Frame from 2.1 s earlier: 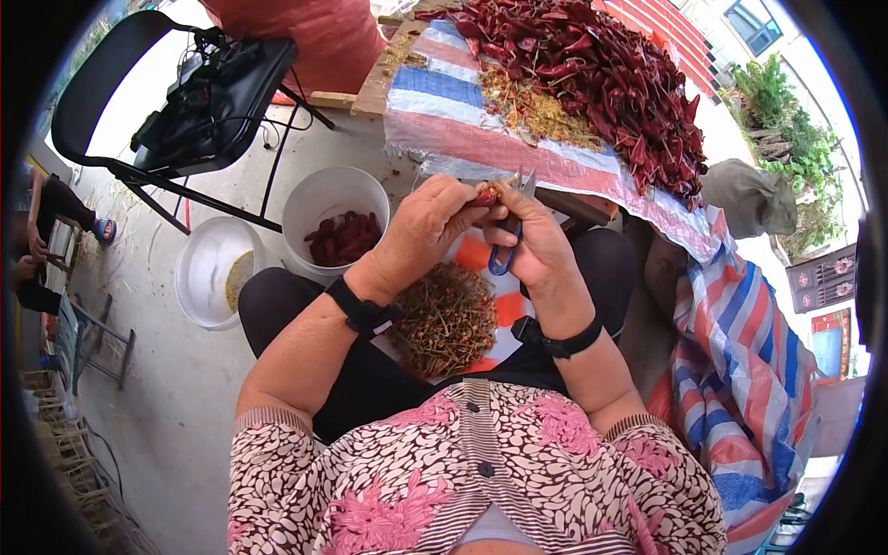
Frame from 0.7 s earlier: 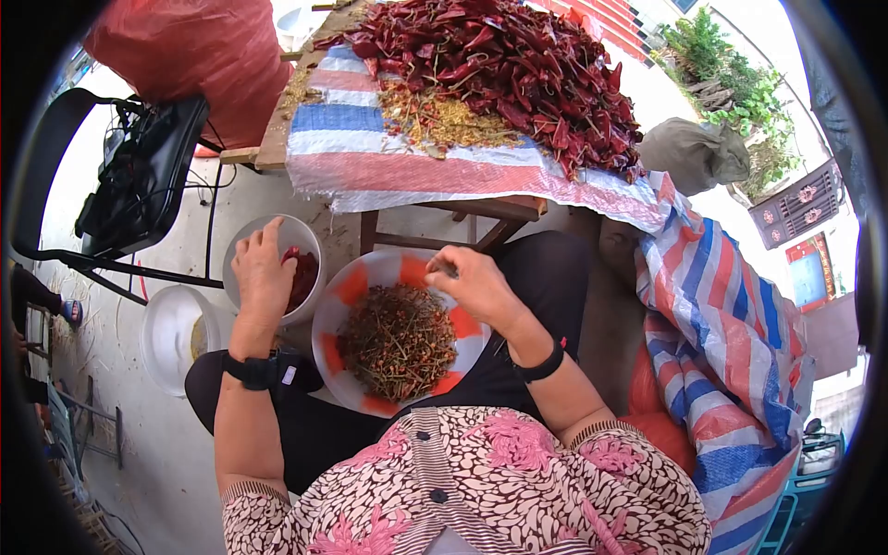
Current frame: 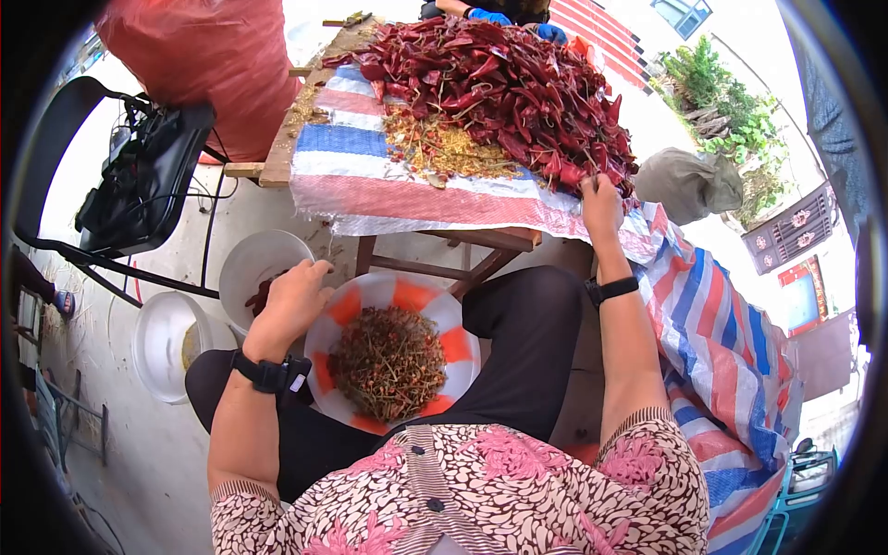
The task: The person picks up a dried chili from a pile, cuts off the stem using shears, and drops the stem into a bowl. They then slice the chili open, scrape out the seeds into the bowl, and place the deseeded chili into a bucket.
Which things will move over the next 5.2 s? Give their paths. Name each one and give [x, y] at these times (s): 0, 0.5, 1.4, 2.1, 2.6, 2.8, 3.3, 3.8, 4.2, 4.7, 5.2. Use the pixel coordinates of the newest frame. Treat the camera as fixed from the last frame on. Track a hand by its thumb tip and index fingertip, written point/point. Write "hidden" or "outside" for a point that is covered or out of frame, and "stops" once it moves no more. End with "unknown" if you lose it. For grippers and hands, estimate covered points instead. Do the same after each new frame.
blue-handled shears: [595, 182] [437, 246] [406, 276] [407, 292] [407, 292] [403, 290] [359, 296] [404, 279] [406, 288] [394, 319] [413, 302]
dried red chili: [576, 178] [383, 256] [357, 268] [376, 273] [360, 282] [356, 277] [340, 278] [356, 295] [355, 300] [365, 294] [344, 297]
left hand: [326, 291]/[327, 273] [385, 284]/[382, 229] [366, 269]/[380, 259] [372, 282]/[384, 284] [369, 287]/[375, 291] [365, 280]/[368, 286] [347, 273]/[355, 279] [356, 262]/[371, 264] [362, 280]/[377, 283] [367, 303]/[369, 296] [349, 305]/[353, 299]
right hand: [585, 178]/[593, 181] [410, 251]/[430, 250] [372, 268]/[375, 263] [398, 251]/[395, 255] [381, 270]/[378, 272] [369, 282]/[375, 271] [361, 284]/[352, 278] [374, 266]/[380, 262] [376, 271]/[381, 272] [385, 264]/[372, 274] [401, 260]/[394, 267]

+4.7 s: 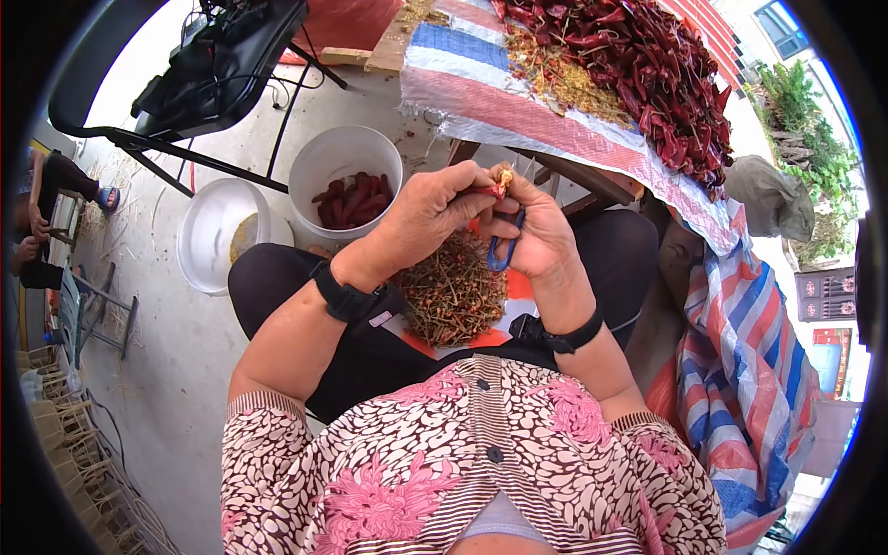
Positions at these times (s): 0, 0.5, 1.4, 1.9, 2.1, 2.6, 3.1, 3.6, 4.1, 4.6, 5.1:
blue-handled shears: [511, 228] [536, 214] [552, 190] [559, 178] [526, 183] [529, 182] [528, 205] [524, 212] hidden hidden hidden
dried red chili: [487, 193] [459, 193] hidden hidden hidden hidden hidden hidden hidden hidden hidden
dried red chili: hidden hidden [648, 124] [518, 166] [491, 182] [479, 177] [489, 190] [477, 208] [393, 183] hidden hidden
left hand: [491, 202]/[492, 195] [464, 202]/[467, 198] [413, 214]/[416, 194] [498, 192]/[517, 141] [497, 211]/[512, 169] [490, 184]/[484, 185] [492, 208]/[487, 208] [481, 225]/[481, 233] [388, 192]/[390, 172] [399, 222]/[404, 197] [445, 210]/[457, 191]
right hand: [512, 167]/[497, 174] [534, 166]/[523, 172] [641, 136]/[652, 140] [552, 183]/[558, 174] [519, 190]/[526, 175] [492, 176]/[494, 171] [509, 168]/[508, 178] [499, 188]/[499, 191] [489, 246]/[492, 242] [616, 118]/[623, 111] [646, 108]/[651, 107]

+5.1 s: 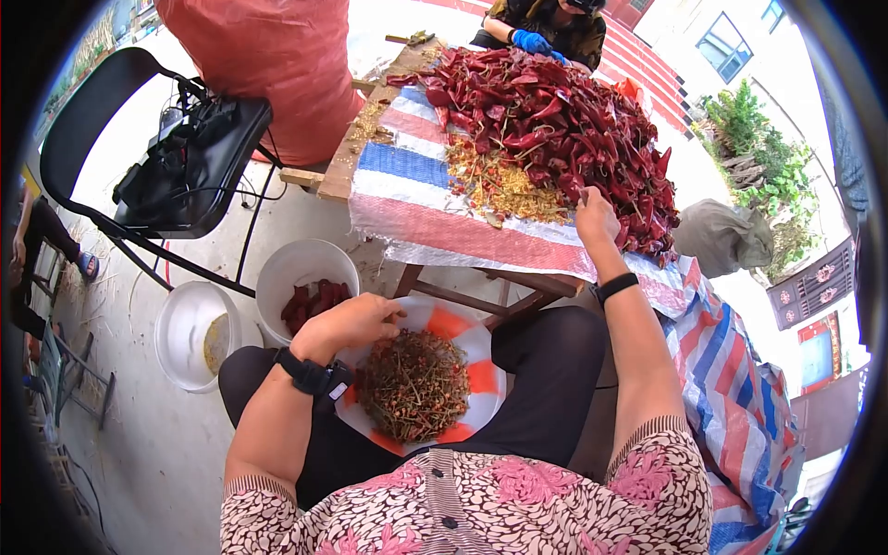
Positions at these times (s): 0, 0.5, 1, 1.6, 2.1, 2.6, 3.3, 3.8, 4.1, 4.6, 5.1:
blue-handled shears: hidden [481, 331] [464, 303] [453, 302] [451, 351] [462, 331] [445, 316] [442, 342] [445, 333] [491, 279] [530, 232]
dried dark red chili: [573, 191] [444, 286] [417, 312] [420, 316] [438, 320] [423, 327] [414, 317] [438, 311] [438, 310] [389, 310] hidden
left hand: [393, 334]/[404, 314] [441, 280]/[460, 270] [434, 303]/[443, 295] [429, 322]/[426, 327] [432, 336]/[431, 318] [426, 331]/[433, 326] [420, 318]/[426, 327] [432, 321]/[423, 321] [436, 325]/[422, 327] [376, 319]/[383, 308] [365, 323]/[367, 298]
right hand: [583, 201]/[588, 198] [465, 298]/[455, 299] [437, 291]/[433, 281] [423, 299]/[432, 303] [447, 289]/[442, 302] [447, 295]/[433, 308] [425, 298]/[435, 299] [446, 278]/[441, 290] [449, 274]/[446, 288] [455, 320]/[459, 319] [525, 239]/[530, 227]

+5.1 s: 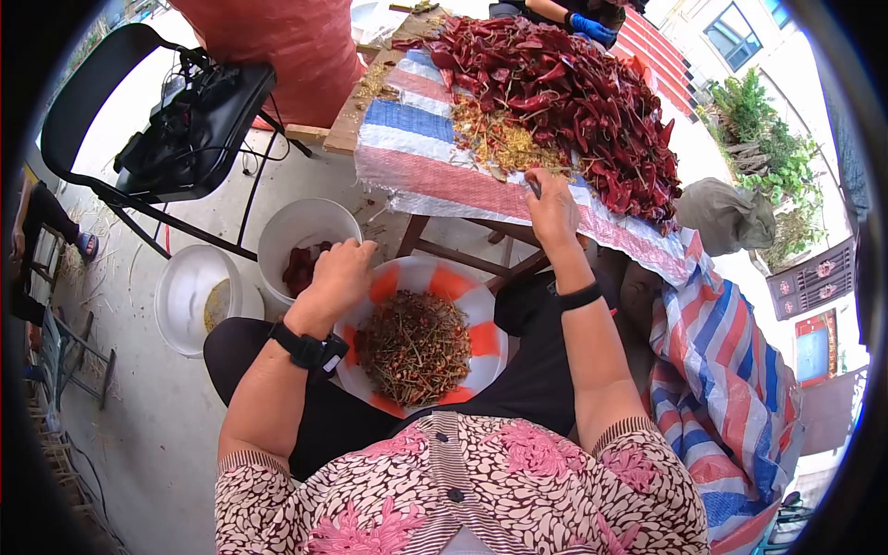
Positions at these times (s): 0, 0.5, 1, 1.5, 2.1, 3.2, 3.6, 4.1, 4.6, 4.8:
blue-handled shears: [534, 186] [523, 236] [477, 287] [471, 254] [460, 291] [509, 263] [530, 251] [508, 258] [534, 233] [544, 224]
small dried chili piece with stem: [531, 172] [499, 206] [444, 250] [432, 254] [361, 240] hidden hidden hidden hidden hidden
short bright red chili: hidden hidden hidden hidden hidden [617, 176] [511, 218] [417, 234] hidden hidden
left hand: [368, 273]/[371, 248] [430, 240]/[439, 196] [443, 254]/[445, 247] [438, 257]/[440, 267] [354, 250]/[357, 237] [395, 273]/[396, 260] [455, 236]/[466, 206] [400, 240]/[396, 232] [337, 258]/[331, 241] [351, 257]/[346, 245]
right hand: [530, 192]/[534, 181] [503, 209]/[501, 207] [469, 245]/[459, 238] [441, 248]/[446, 245] [440, 294]/[453, 287] [613, 176]/[617, 177] [517, 199]/[506, 224] [478, 221]/[476, 241] [594, 172]/[603, 166] [604, 166]/[611, 161]

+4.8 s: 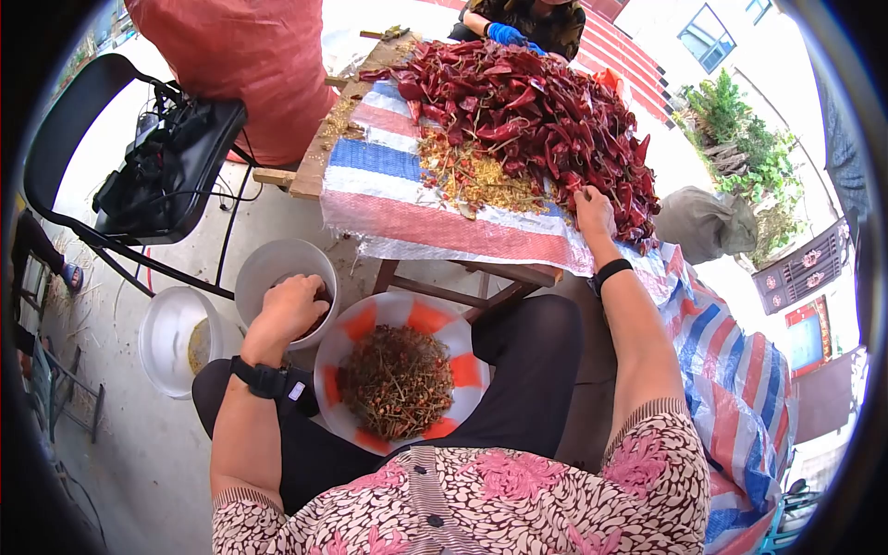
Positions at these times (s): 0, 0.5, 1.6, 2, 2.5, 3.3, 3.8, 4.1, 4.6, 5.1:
blue-handled shears: [512, 266] [535, 241] [419, 271] [424, 305] [420, 353] [509, 143] [531, 163] [545, 149] [461, 241] [415, 269]
dried red chili: [573, 185] [492, 213] [384, 281] [387, 294] [311, 277] hidden hidden hidden hidden hidden
long-stemmed dried chili: hidden hidden hidden hidden hidden hidden [495, 178] [474, 173] [396, 282] [377, 275]
left hand: [322, 306]/[317, 293] [389, 288]/[396, 257] [392, 288]/[395, 300] [392, 309]/[390, 293] [310, 288]/[306, 260] [346, 301]/[346, 278] [357, 295]/[359, 279] [373, 285]/[372, 266] [407, 300]/[404, 280] [380, 280]/[377, 265]
right hand: [578, 193]/[585, 186] [506, 219]/[507, 217] [388, 266]/[395, 272] [427, 246]/[417, 260] [415, 362]/[418, 354] [490, 147]/[491, 140] [509, 159]/[504, 151] [525, 135]/[519, 127] [435, 216]/[432, 200] [382, 278]/[381, 265]

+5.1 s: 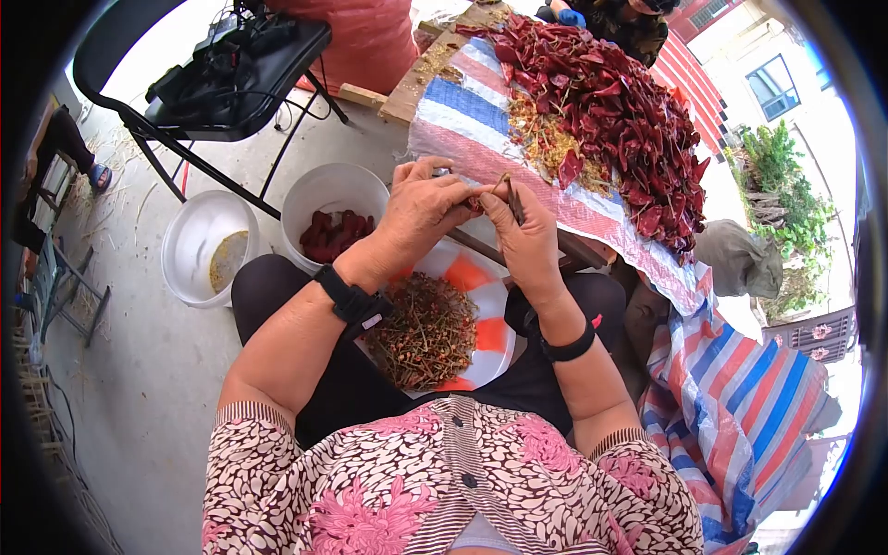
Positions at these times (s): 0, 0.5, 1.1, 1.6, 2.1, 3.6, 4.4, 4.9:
blue-handled shears: [515, 204] [517, 214] [506, 235] [515, 270] [595, 167] [509, 218] [535, 248] [486, 283]
long-stemmed dried chili: [473, 203] [478, 210] [484, 206] [396, 202] hidden hidden hidden hidden
broad dried red chili: [569, 168] [569, 168] [569, 168] [569, 168] [569, 168] [459, 218] [455, 206] [412, 182]
left hand: [473, 208]/[472, 193] [486, 216]/[489, 217] [486, 218]/[487, 212] [397, 214]/[395, 200] [400, 231]/[406, 211] [483, 233]/[492, 209] [469, 198]/[476, 196] [419, 192]/[420, 168]
right hand: [482, 205]/[481, 193] [505, 186]/[492, 201] [522, 185]/[511, 195] [493, 272]/[490, 284] [585, 163]/[599, 163] [479, 216]/[472, 206] [550, 204]/[533, 208] [472, 289]/[481, 270]

